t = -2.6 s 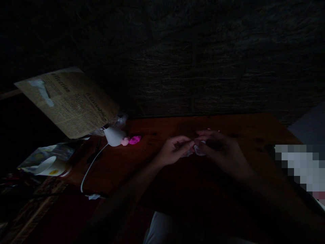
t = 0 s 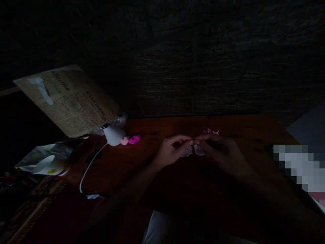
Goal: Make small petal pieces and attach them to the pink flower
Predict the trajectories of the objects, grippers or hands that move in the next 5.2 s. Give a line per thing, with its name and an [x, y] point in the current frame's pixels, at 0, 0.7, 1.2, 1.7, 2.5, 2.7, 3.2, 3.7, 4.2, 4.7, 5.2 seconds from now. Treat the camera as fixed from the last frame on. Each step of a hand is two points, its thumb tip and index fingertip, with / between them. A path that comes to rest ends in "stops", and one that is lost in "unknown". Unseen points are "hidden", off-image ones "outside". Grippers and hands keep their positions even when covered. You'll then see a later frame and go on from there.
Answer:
left hand: [193, 143]/[193, 142] [184, 154]/[188, 147] [183, 148]/[184, 146] [181, 145]/[181, 148] [184, 148]/[185, 150] [183, 147]/[185, 149] [188, 151]/[190, 152] [185, 147]/[187, 149] [192, 146]/[191, 142] [186, 148]/[187, 148] [187, 147]/[187, 148]
right hand: [195, 142]/[192, 142] [192, 167]/[186, 170] [193, 154]/[189, 157] [196, 148]/[192, 150] [196, 148]/[192, 149] [195, 149]/[192, 150] [195, 149]/[191, 150] [196, 149]/[191, 150] [194, 148]/[190, 147] [197, 146]/[192, 146] [197, 147]/[189, 146]

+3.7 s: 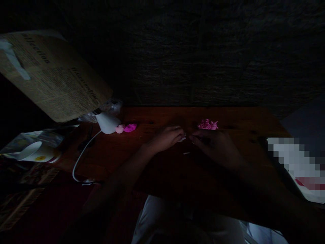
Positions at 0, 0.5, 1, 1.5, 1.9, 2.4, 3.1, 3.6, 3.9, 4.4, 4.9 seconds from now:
flattened lump of white clay: [182, 138] [179, 138] [181, 137] [181, 139] [181, 139] [181, 136] [182, 136] [174, 134] stops
left hand: [183, 136]/[184, 138] [190, 135]/[189, 131] [183, 137]/[185, 137] [184, 135]/[185, 136] [183, 142]/[186, 133] [186, 138]/[185, 130] [186, 134]/[184, 130] [176, 132]/[179, 128] [178, 132]/[178, 126] [184, 128]/[186, 124] [190, 139]/[197, 130]
right hand: [193, 138]/[189, 139] [191, 137]/[188, 135] [195, 135]/[190, 134] [195, 136]/[187, 135] [195, 135]/[190, 133] [192, 138]/[187, 136] [198, 135]/[195, 134] [198, 131]/[191, 128] [193, 133]/[187, 130] [191, 136]/[188, 134] [190, 136]/[191, 138]

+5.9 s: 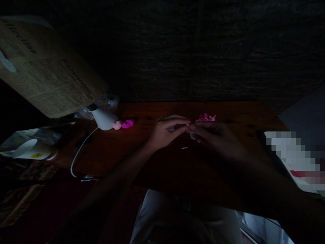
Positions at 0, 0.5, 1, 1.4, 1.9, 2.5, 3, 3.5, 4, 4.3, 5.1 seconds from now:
tiny white clay petal: [188, 125] [188, 124] [189, 127] [189, 126] [189, 126] [189, 125] [190, 125] [190, 125] [189, 125] [188, 122] [186, 118]
left hand: [188, 128]/[191, 124] [188, 128]/[193, 124] [190, 132]/[196, 127] [191, 135]/[196, 127] [191, 134]/[195, 128] [189, 130]/[191, 127] [190, 131]/[192, 128] [190, 133]/[194, 127] [191, 132]/[193, 123] [190, 125]/[190, 122] [187, 122]/[185, 121]
right hand: [189, 127]/[186, 133] [190, 127]/[187, 131] [190, 129]/[188, 131] [188, 130]/[188, 134] [188, 131]/[187, 135] [188, 130]/[186, 129] [190, 128]/[187, 128] [188, 130]/[188, 131] [189, 128]/[187, 129] [195, 122]/[190, 126] [204, 111]/[204, 122]

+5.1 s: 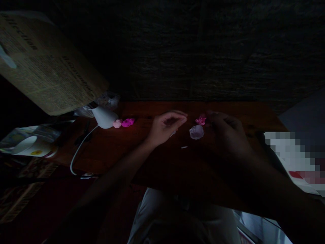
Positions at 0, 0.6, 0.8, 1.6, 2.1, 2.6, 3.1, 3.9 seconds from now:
tiny white clay petal: [186, 117] [184, 118] [185, 120] [189, 125] [189, 124] [190, 123] [194, 121] [199, 118]
left hand: [187, 122]/[185, 121] [187, 119]/[183, 111] [188, 122]/[184, 113] [191, 128]/[189, 115] [191, 130]/[188, 117] [190, 126]/[188, 114] [188, 126]/[188, 120] [186, 149]/[187, 150]
right hand: [204, 111]/[204, 122] [200, 115]/[198, 122] [191, 122]/[191, 125] [190, 125]/[188, 128] [189, 126]/[188, 130] [192, 122]/[188, 125] [194, 121]/[193, 124] [199, 118]/[196, 115]

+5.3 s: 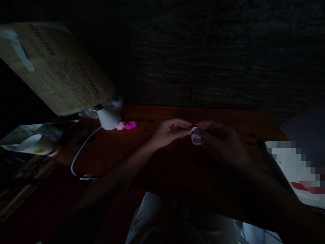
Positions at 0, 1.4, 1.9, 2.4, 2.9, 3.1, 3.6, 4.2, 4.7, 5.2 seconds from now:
left hand: [193, 134]/[192, 128] [193, 132]/[192, 127] [191, 129]/[190, 126] [193, 129]/[192, 128] [194, 132]/[199, 128] [194, 134]/[199, 129] [196, 132]/[196, 129] [195, 129]/[193, 129] [194, 127]/[192, 128] [194, 128]/[193, 127]

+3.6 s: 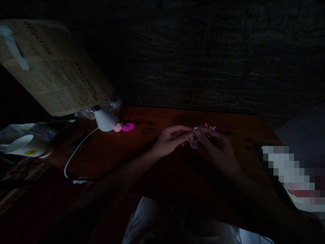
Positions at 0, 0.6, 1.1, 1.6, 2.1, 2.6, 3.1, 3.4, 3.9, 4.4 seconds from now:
left hand: [195, 136]/[194, 133] [194, 133]/[192, 133] [192, 132]/[191, 132] [192, 133]/[191, 131] [191, 132]/[192, 132] [190, 131]/[192, 133] [192, 133]/[192, 133] stops

